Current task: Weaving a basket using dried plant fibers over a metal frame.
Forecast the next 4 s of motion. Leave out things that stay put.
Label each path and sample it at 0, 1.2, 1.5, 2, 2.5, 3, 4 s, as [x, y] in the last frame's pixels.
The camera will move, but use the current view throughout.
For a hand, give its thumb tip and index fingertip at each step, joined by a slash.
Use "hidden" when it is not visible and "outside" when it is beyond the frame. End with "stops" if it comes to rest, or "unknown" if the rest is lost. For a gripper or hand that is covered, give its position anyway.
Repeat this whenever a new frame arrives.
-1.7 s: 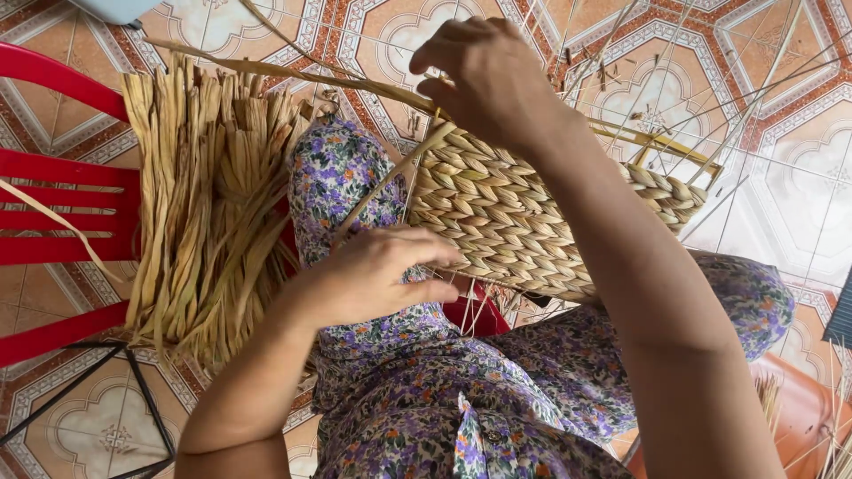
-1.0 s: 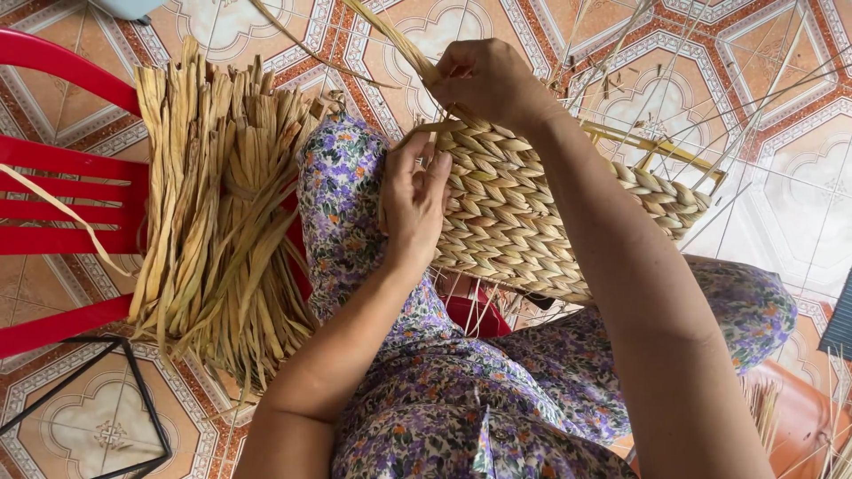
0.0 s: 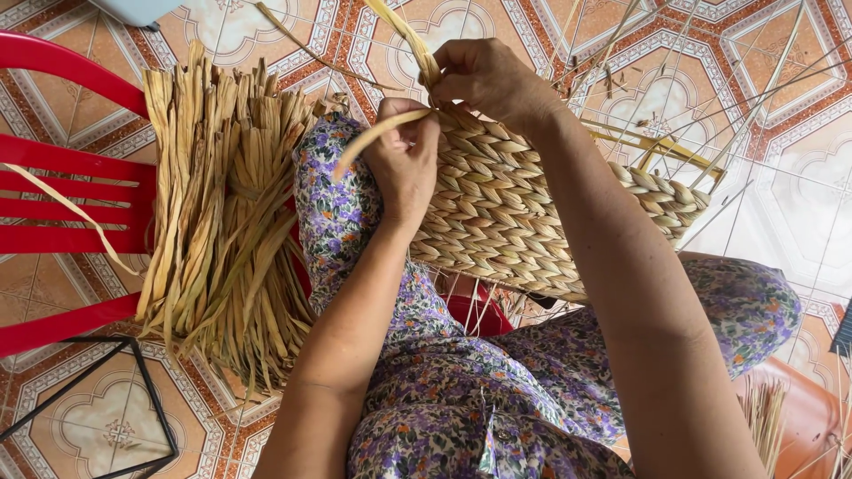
long pale dried fiber strand: [406, 33] [217, 149] [220, 193] [244, 189] [257, 174] [282, 240] [483, 298]
short dried fiber strand: [377, 129] [448, 96] [449, 92] [441, 93] hidden hidden [483, 159]
left hand: [433, 112]/[427, 116] [457, 109]/[455, 119] [451, 108]/[451, 100] [429, 90]/[440, 94] [416, 106]/[422, 104] [427, 116]/[424, 117] [468, 118]/[469, 115]
right hand: [435, 95]/[434, 88] [471, 78]/[461, 69] [480, 100]/[476, 100] [468, 91]/[481, 98] [451, 84]/[444, 76] [425, 97]/[430, 81] [467, 177]/[501, 137]

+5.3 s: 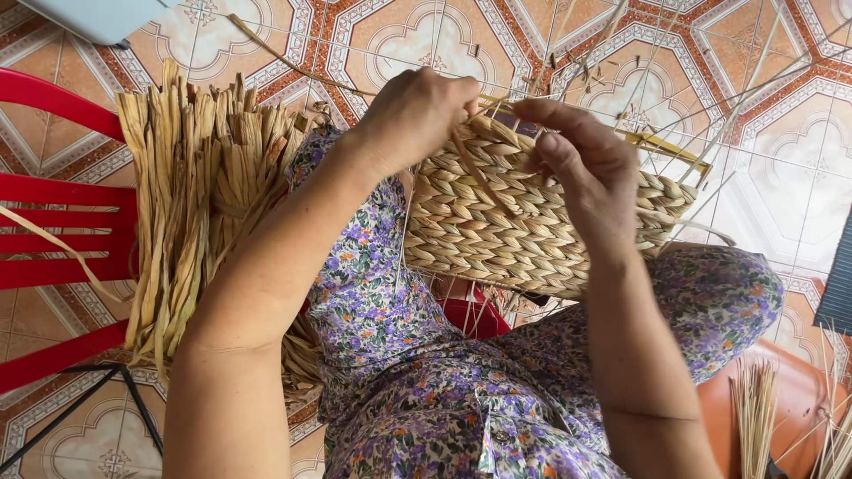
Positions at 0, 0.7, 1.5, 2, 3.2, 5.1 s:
partly woven basket on metal frame: [543, 204] [549, 205] [547, 207] [547, 206] [533, 192] [576, 200]
long pale dried fiber strand: [599, 186] [565, 166] [580, 220] [557, 151] [588, 183] [605, 183]
short dried fiber strand: [482, 176] [484, 177] [508, 76] [499, 166] [517, 167] hidden
left hand: [460, 107]/[460, 105] [471, 96]/[467, 103] [482, 105]/[480, 100] [510, 118]/[511, 120] [152, 118]/[161, 125] [559, 178]/[551, 172]
right hand: [565, 136]/[543, 111] [574, 188]/[580, 181] [504, 119]/[503, 118] [537, 141]/[548, 132] [583, 202]/[581, 191] [757, 244]/[751, 236]

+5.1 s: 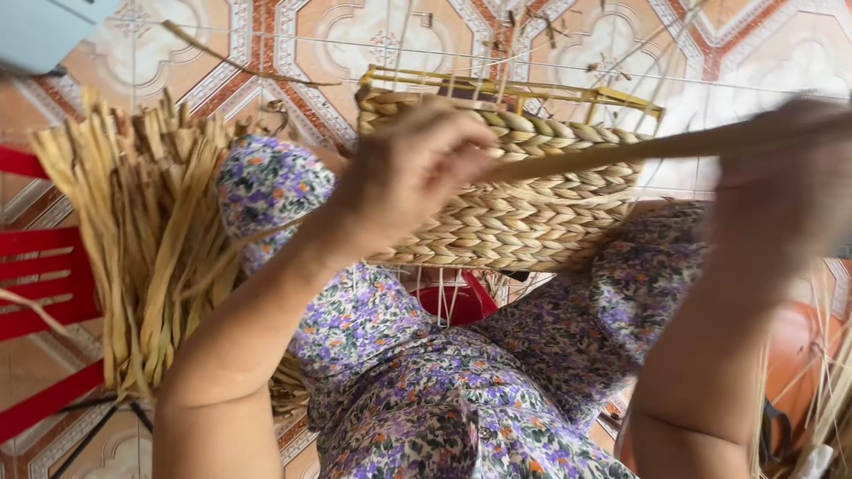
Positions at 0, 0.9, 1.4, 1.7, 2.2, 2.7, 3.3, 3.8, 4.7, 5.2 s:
long pale dried fiber strand: [532, 153] [590, 170] [584, 165] [587, 160] [567, 158] [608, 177] [547, 178] [538, 167] [637, 105] [532, 156]
short dried fiber strand: hidden [463, 156] [461, 172] [457, 168] [482, 131] [473, 139] [469, 144] [467, 134] hidden hidden
long tan dried fiber strand: [586, 158] [649, 196] [648, 185] [645, 168] [615, 95] [627, 128] [559, 138] [577, 141] [642, 69] [561, 18]
left hand: [484, 155]/[476, 150] [419, 108]/[410, 107] [415, 124]/[411, 118] [419, 95]/[409, 84] [448, 110]/[439, 106] [434, 99]/[430, 95] [455, 93]/[461, 94] [441, 66]/[443, 82] [468, 99]/[458, 103] [463, 97]/[464, 83]
right hand: [709, 190]/[704, 181] [463, 112]/[468, 104] [429, 106]/[437, 104] [449, 104]/[461, 101] [701, 98]/[703, 79] [481, 60]/[476, 61] [558, 121]/[569, 114] [538, 131]/[550, 132] [492, 104]/[504, 92] [548, 54]/[533, 68]

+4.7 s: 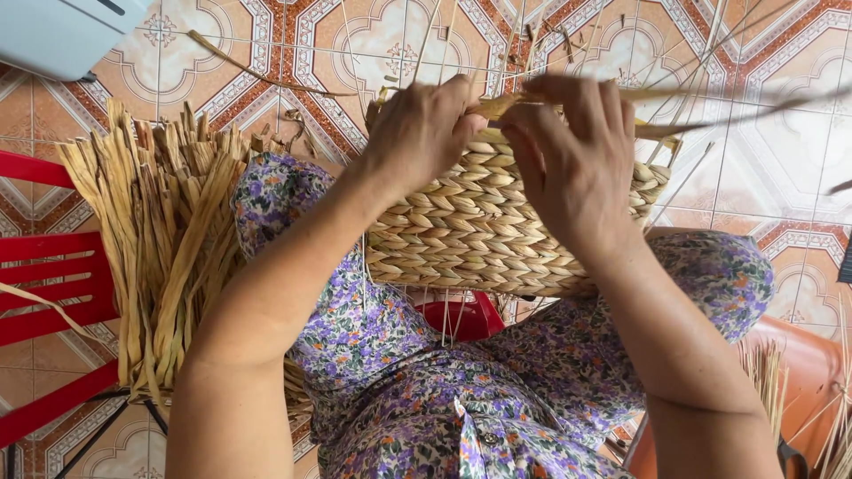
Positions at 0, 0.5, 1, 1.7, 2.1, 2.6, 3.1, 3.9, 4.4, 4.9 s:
long pale dried fiber strand: [646, 130] [540, 177] [564, 201] [566, 163] [548, 158] [531, 152] [517, 169] [656, 179] [650, 171] [649, 177]
long tan dried fiber strand: [652, 94] [571, 43] [658, 93] [571, 232] [565, 226] [673, 70] [560, 143] [547, 176] [685, 164] [655, 224]
left hand: [478, 118]/[467, 121] [472, 117]/[474, 103] [492, 126]/[496, 120] [496, 112]/[500, 117] [480, 112]/[472, 97] [495, 114]/[492, 108] [498, 113]/[498, 123] [510, 103]/[496, 100] [505, 109]/[505, 73] [515, 130]/[506, 123]
right hand: [499, 128]/[511, 116] [557, 78]/[541, 91] [525, 133]/[535, 108] [612, 181]/[627, 178] [540, 199]/[546, 186] [534, 131]/[534, 126] [523, 137]/[527, 138] [548, 167]/[566, 160] unknown

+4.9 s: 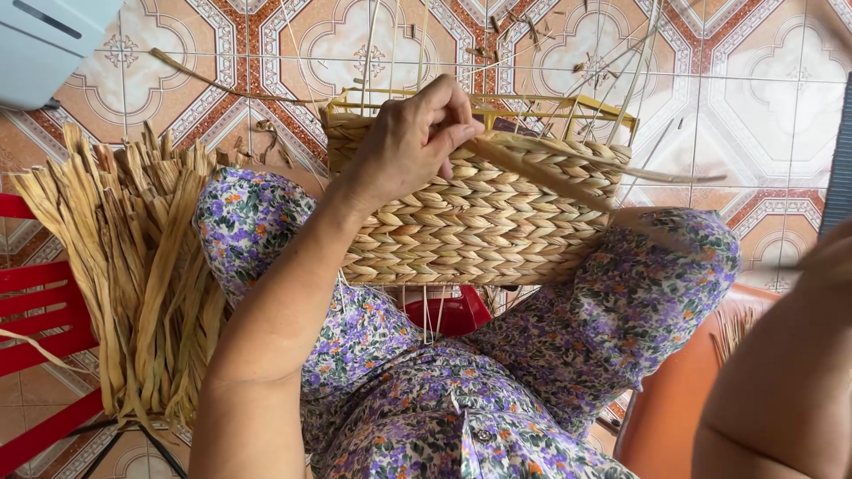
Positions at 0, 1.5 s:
long pale dried fiber strand: [606, 164] [554, 104]
long tan dried fiber strand: [612, 210] [554, 159]
left hand: [473, 128]/[464, 121] [475, 159]/[469, 147]
right hand: [765, 158]/[753, 143] [494, 110]/[494, 112]

